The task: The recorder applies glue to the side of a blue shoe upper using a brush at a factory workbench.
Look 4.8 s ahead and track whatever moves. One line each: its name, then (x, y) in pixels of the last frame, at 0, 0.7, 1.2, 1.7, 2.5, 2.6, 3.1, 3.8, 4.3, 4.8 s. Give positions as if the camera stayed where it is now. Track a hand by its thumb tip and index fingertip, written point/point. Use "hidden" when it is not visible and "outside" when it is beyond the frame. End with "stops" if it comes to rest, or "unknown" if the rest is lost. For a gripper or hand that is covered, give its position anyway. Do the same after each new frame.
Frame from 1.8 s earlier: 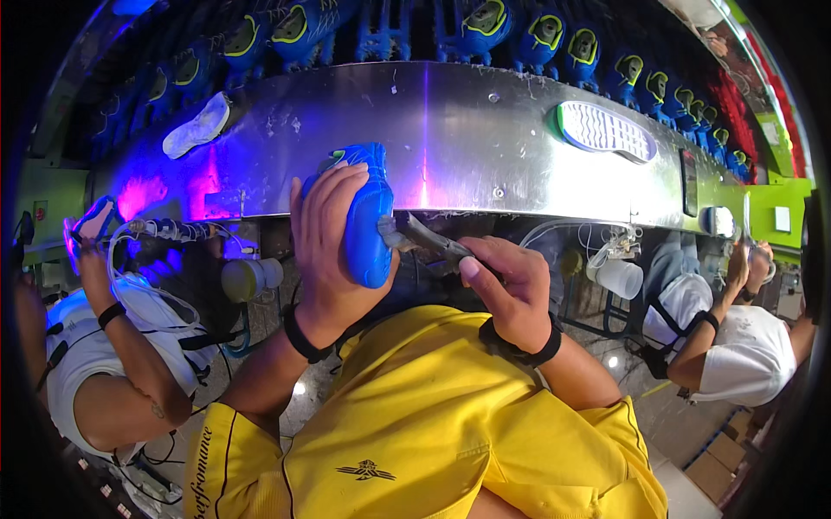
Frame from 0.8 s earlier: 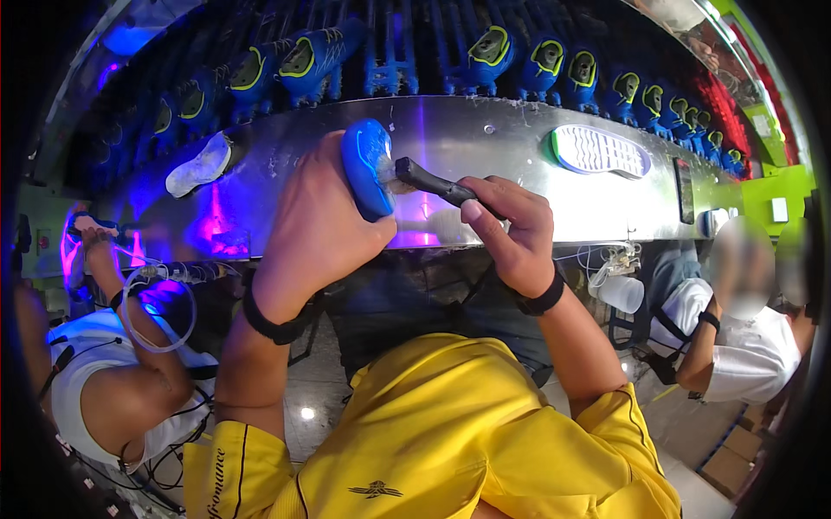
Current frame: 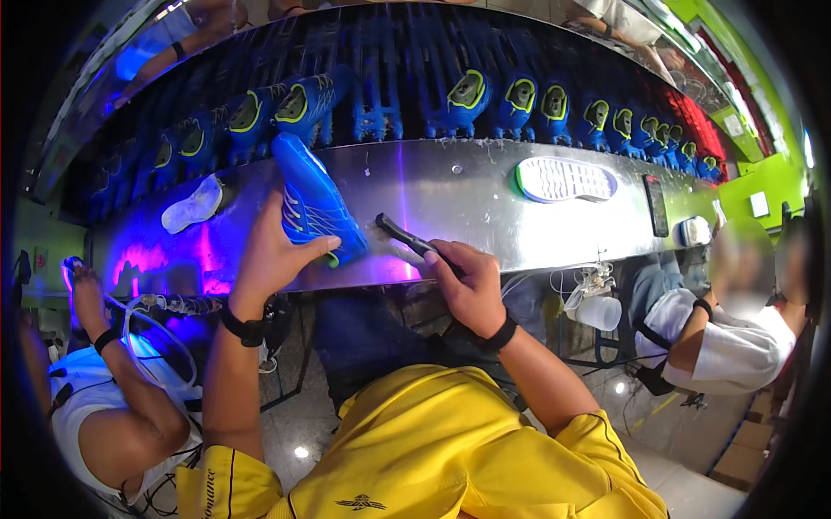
black-handled glue brush: (408, 239) (419, 234) (429, 284) (451, 247) (475, 223) (476, 225) (484, 238) (538, 212) (534, 214) (503, 216)
blue shoe upper with lime collar: (316, 201) (357, 273) (341, 252) (364, 249) (388, 250) (391, 251) (395, 257) (461, 85) (346, 108) (346, 108)
blue shoe upper with lime collar: (306, 103) (306, 103) (306, 103) (306, 103) (306, 103) (306, 103) (306, 103) (306, 103) (267, 115) (231, 130)
left hand: (332, 242)/(304, 176) (362, 289)/(342, 211) (338, 252)/(324, 191) (330, 213)/(347, 217) (357, 249)/(399, 274) (365, 254)/(405, 277) (369, 255)/(413, 274) (445, 97)/(444, 66) (335, 77)/(328, 62) (251, 126)/(253, 114)
right hand: (427, 258)/(427, 246) (448, 259)/(449, 246) (466, 297)/(462, 283) (499, 263)/(495, 241) (515, 235)/(510, 210) (514, 237)/(508, 213) (510, 250)/(505, 235) (545, 239)/(542, 232) (543, 239)/(536, 233) (519, 244)/(512, 242)

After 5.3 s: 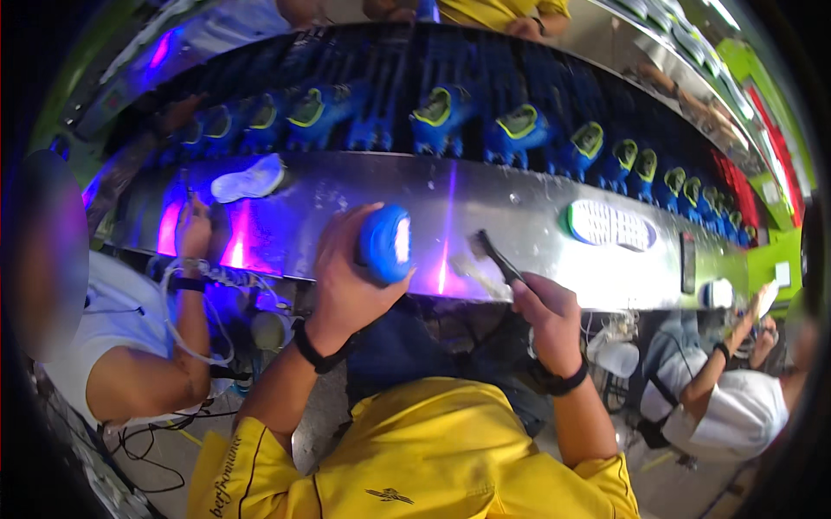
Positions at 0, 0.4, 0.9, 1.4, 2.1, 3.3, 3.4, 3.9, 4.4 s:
black-handled glue brush: (499, 259) (439, 252) (429, 274) (439, 309) (483, 273) (440, 238) (442, 246) (447, 261) (454, 288)
blue shoe upper with lime collar: (383, 243) (383, 297) (377, 301) (384, 295) (428, 248) (386, 251) (391, 257) (394, 261) (382, 236)
left hand: (405, 264)/(377, 211) (394, 310)/(381, 273) (390, 310)/(377, 282) (398, 306)/(386, 267) (414, 264)/(417, 211) (385, 257)/(366, 192) (387, 264)/(373, 199) (386, 273)/(385, 207) (379, 224)/(377, 179)
right hand: (514, 286)/(511, 286) (456, 271)/(455, 275) (448, 294)/(450, 290) (459, 332)/(455, 325) (512, 298)/(514, 280) (459, 262)/(461, 253) (462, 270)/(464, 260) (469, 282)/(472, 270) (483, 307)/(484, 294)

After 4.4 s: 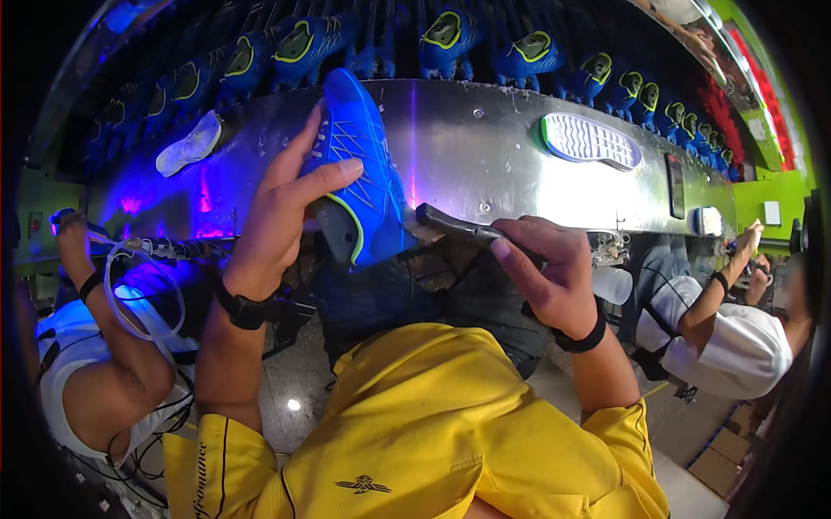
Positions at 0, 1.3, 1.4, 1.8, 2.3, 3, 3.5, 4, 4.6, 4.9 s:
black-handled glue brush: (457, 227) (490, 146) (495, 145) (494, 157) (496, 175) (537, 170) (583, 163) (582, 180) (563, 164) (576, 181)
blue shoe upper with lime collar: (356, 175) (392, 180) (392, 182) (390, 184) (391, 189) (419, 136) (419, 45) (427, 21) (350, 40) (350, 40)
blue shoe upper with lime collar: (306, 43) (306, 43) (306, 43) (306, 43) (306, 43) (306, 43) (306, 43) (306, 43) (278, 46) (276, 52)
left hand: (352, 161)/(339, 106) (365, 188)/(404, 212) (361, 187)/(401, 210) (359, 189)/(399, 213) (380, 198)/(413, 221) (408, 189)/(406, 86) (413, 57)/(390, 39) (436, 26)/(428, 7) (284, 58)/(284, 35) (264, 87)/(254, 53)
right hand: (496, 248)/(494, 231) (529, 171)/(530, 141) (535, 172)/(537, 142) (543, 188)/(549, 153) (529, 195)/(531, 170) (548, 197)/(534, 197) (590, 192)/(571, 186) (584, 208)/(571, 200) (568, 203)/(553, 193) (578, 219)/(563, 207)

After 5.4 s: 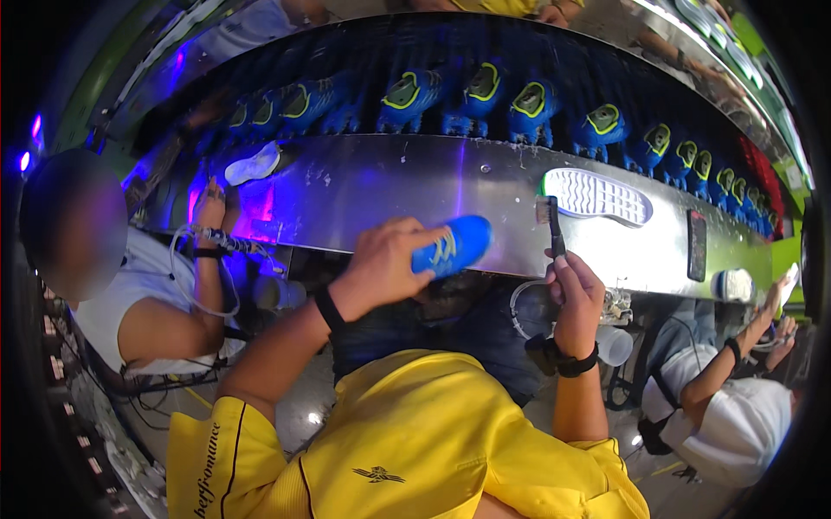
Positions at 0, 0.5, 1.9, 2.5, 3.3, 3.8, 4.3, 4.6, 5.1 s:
black-handled glue brush: (554, 228) (562, 228) (433, 230) (404, 243) (402, 285) (430, 263) (397, 208) (399, 214) (413, 225)
blue shoe upper with lime collar: (445, 249) (397, 266) (342, 253) (346, 270) (350, 265) (379, 240) (354, 194) (349, 180) (339, 207)
left hand: (426, 272)/(442, 230) (364, 254)/(384, 241) (358, 270)/(337, 227) (364, 283)/(343, 258) (365, 274)/(349, 243) (374, 249)/(369, 204) (360, 221)/(355, 176) (358, 217)/(353, 174) (351, 224)/(336, 167)
right hand: (557, 261)/(547, 252) (565, 262)/(554, 251) (448, 254)/(447, 267) (417, 258)/(423, 255) (416, 304)/(414, 297) (446, 289)/(449, 272) (417, 230)/(418, 214) (412, 232)/(414, 217) (426, 249)/(430, 238)

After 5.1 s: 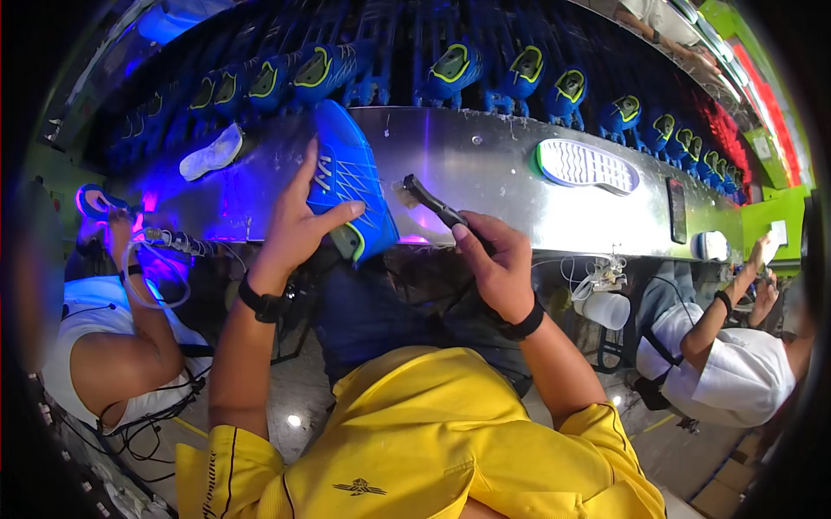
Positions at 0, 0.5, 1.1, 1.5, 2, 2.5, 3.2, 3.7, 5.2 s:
black-handled glue brush: (435, 205) (456, 217) (455, 258) (476, 248) (497, 202) (500, 205) (503, 203) (565, 191) (477, 211)
blue shoe upper with lime collar: (348, 186) (390, 242) (375, 222) (374, 213) (403, 205) (394, 219) (427, 249) (438, 79) (362, 68)
blue shoe upper with lime collar: (322, 70) (322, 70) (322, 70) (322, 70) (322, 70) (322, 70) (322, 70) (322, 70) (335, 178)
left hand: (360, 208)/(332, 141) (387, 272)/(366, 185) (368, 238)/(357, 167) (359, 195)/(366, 170) (359, 206)/(376, 185) (375, 230)/(408, 252) (383, 220)/(440, 237) (437, 78)/(423, 42) (358, 204)/(311, 142)
right hand: (455, 231)/(455, 219) (483, 240)/(484, 224) (488, 281)/(486, 263) (515, 270)/(513, 251) (548, 228)/(551, 196) (540, 227)/(544, 195) (529, 228)/(528, 216) (572, 219)/(565, 217) (494, 241)/(490, 233)

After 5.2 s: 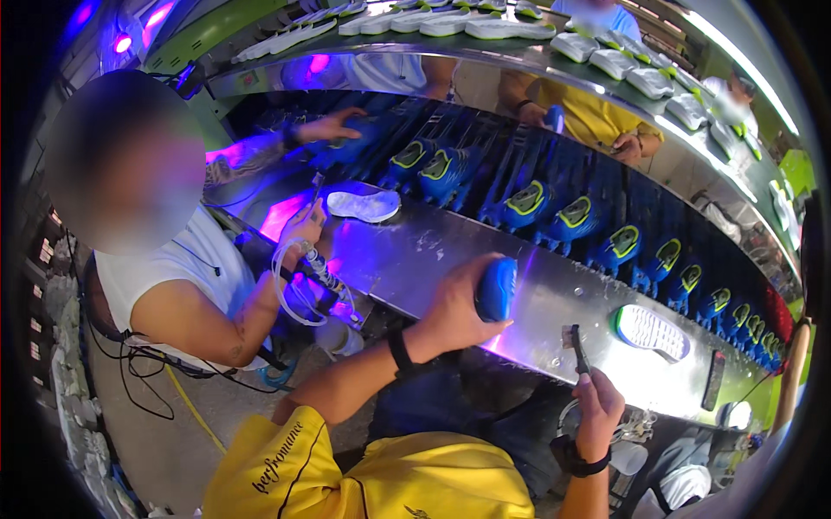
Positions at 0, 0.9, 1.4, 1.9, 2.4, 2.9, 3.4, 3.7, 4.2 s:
black-handled glue brush: (579, 353) (508, 329) (503, 338) (506, 374) (547, 366) (545, 318) (510, 323) (528, 324) (536, 318)
blue shoe upper with lime collar: (495, 289) (451, 346) (449, 347) (459, 342) (500, 333) (498, 290) (468, 270) (465, 277) (478, 329)
left hand: (507, 318)/(497, 258) (464, 364)/(466, 337) (462, 363)/(464, 338) (472, 362)/(482, 323) (495, 344)/(515, 298) (496, 311)/(508, 265) (467, 299)/(470, 249) (476, 307)/(459, 242) (480, 346)/(483, 280)
right hand: (584, 378)/(580, 372) (518, 349)/(517, 349) (515, 359)/(517, 354) (515, 394)/(512, 388) (557, 393)/(562, 380) (555, 341)/(559, 325) (520, 339)/(523, 333) (536, 346)/(530, 340) (543, 346)/(535, 337)

